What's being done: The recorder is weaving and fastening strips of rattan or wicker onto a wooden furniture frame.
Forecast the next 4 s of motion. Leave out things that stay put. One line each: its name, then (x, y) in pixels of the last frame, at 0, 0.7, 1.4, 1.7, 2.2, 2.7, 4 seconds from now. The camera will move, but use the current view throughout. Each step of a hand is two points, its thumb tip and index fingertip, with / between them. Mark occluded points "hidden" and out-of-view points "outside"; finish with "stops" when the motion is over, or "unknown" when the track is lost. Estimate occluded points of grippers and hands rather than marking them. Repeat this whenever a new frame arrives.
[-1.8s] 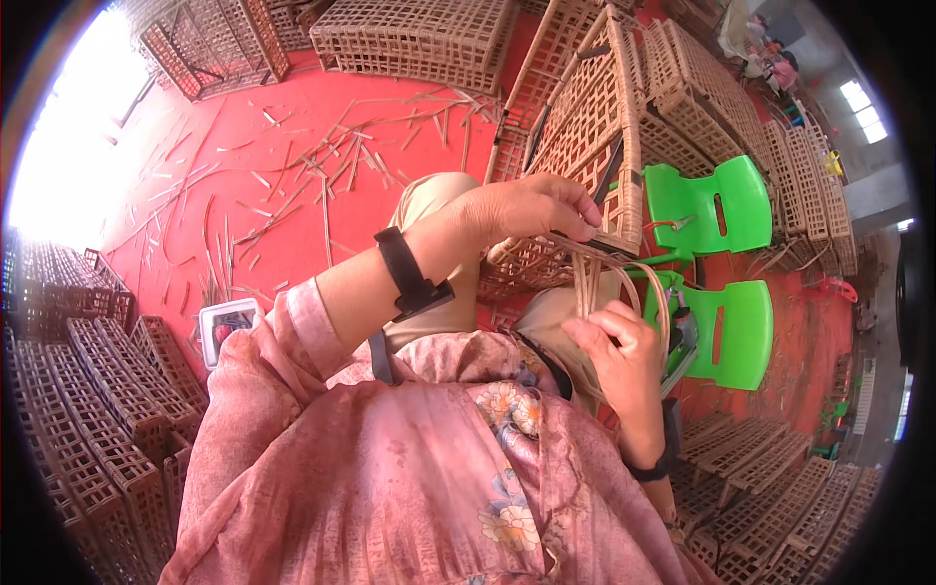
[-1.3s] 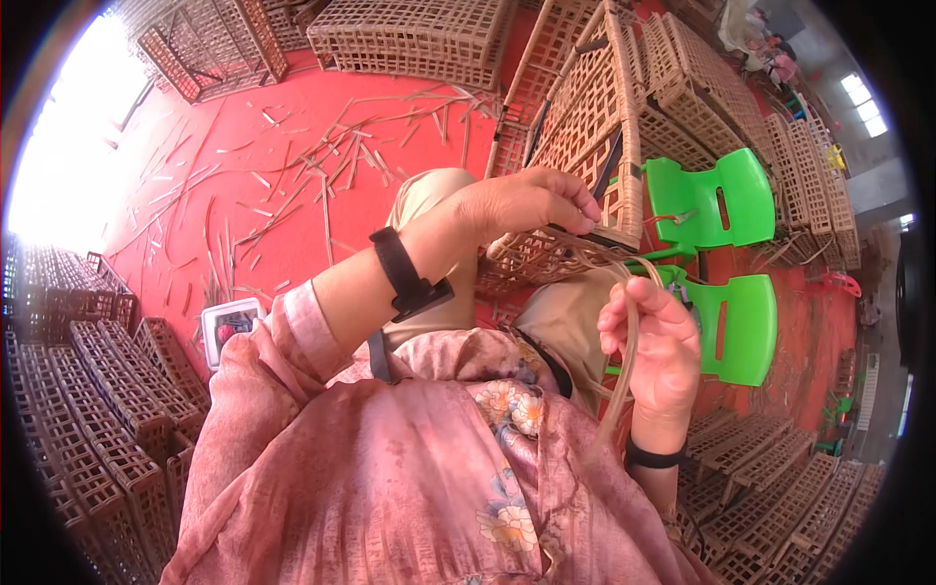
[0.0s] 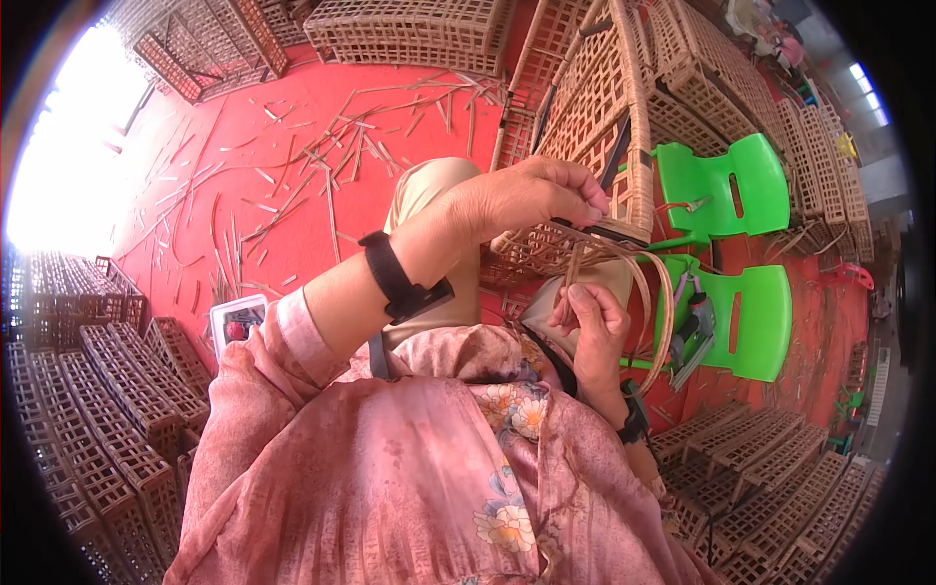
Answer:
bunch of thin tan rattan strips: (665, 285) (666, 285) (670, 286) (688, 280) (695, 203) (673, 230) (632, 346)
right hand: (575, 287)/(564, 293) (579, 276)/(569, 275) (577, 273)/(599, 256) (593, 235)/(607, 213) (813, 175)/(812, 152) (810, 219)/(779, 104) (588, 264)/(596, 255)

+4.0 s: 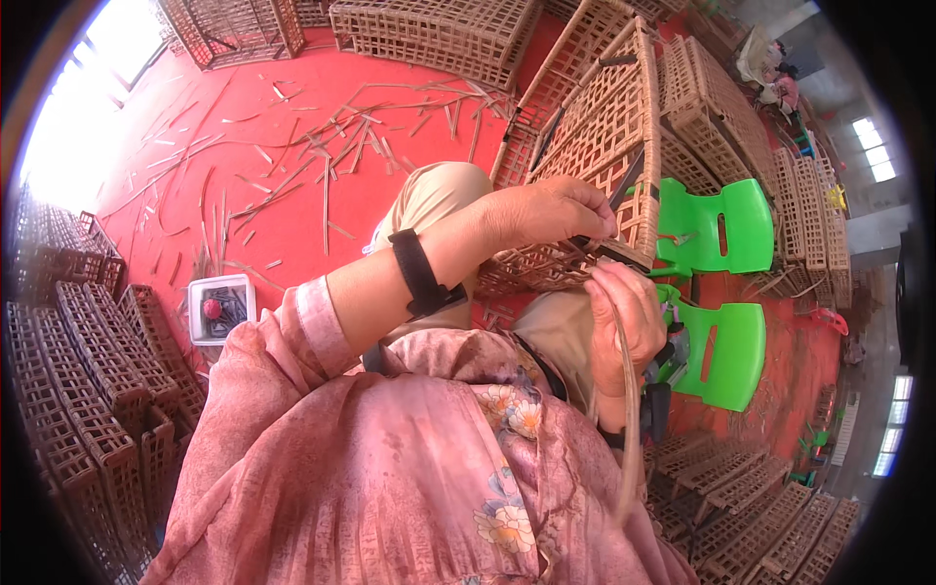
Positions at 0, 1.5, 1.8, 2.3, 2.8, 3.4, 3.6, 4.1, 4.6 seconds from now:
bunch of thin tan rattan strips: (627, 358) (645, 281) (665, 306) (665, 306) (599, 317) (582, 295) (590, 294) (660, 307) (663, 308)
left hand: (608, 231)/(612, 238) (595, 248)/(596, 226) (605, 251)/(604, 235) (614, 249)/(613, 240) (607, 245)/(603, 239) (606, 244)/(601, 239) (605, 244)/(601, 240) (605, 244)/(605, 240) (613, 246)/(610, 245)
right hand: (593, 279)/(602, 271) (624, 306)/(628, 291) (573, 304)/(596, 267) (592, 282)/(574, 293) (594, 338)/(592, 306) (577, 337)/(564, 321) (599, 340)/(596, 321) (578, 288)/(567, 278) (574, 279)/(571, 267)

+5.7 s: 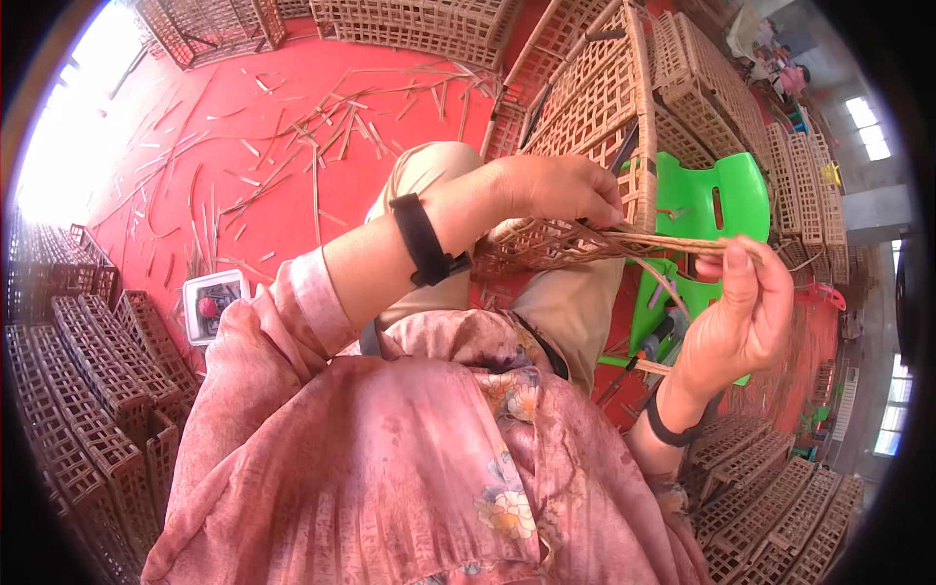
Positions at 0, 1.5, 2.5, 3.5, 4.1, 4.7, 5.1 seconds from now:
bunch of thin tan rattan strips: (680, 244) (633, 229) (672, 290) (666, 281) (665, 279) (670, 285) (669, 287)
right hand: (735, 247)/(740, 235) (685, 114)/(677, 110) (587, 297)/(605, 261) (590, 265)/(594, 253) (589, 272)/(584, 285) (627, 296)/(617, 275) (607, 292)/(607, 278)

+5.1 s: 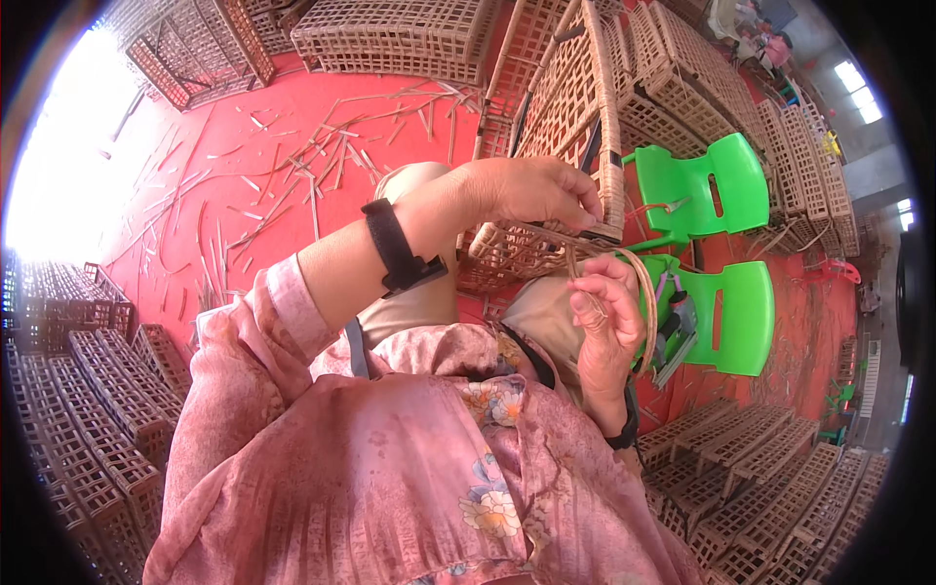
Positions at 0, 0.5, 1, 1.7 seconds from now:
right hand: (578, 293)/(579, 279) (567, 269)/(568, 259) (575, 263)/(580, 256) (578, 266)/(626, 229)

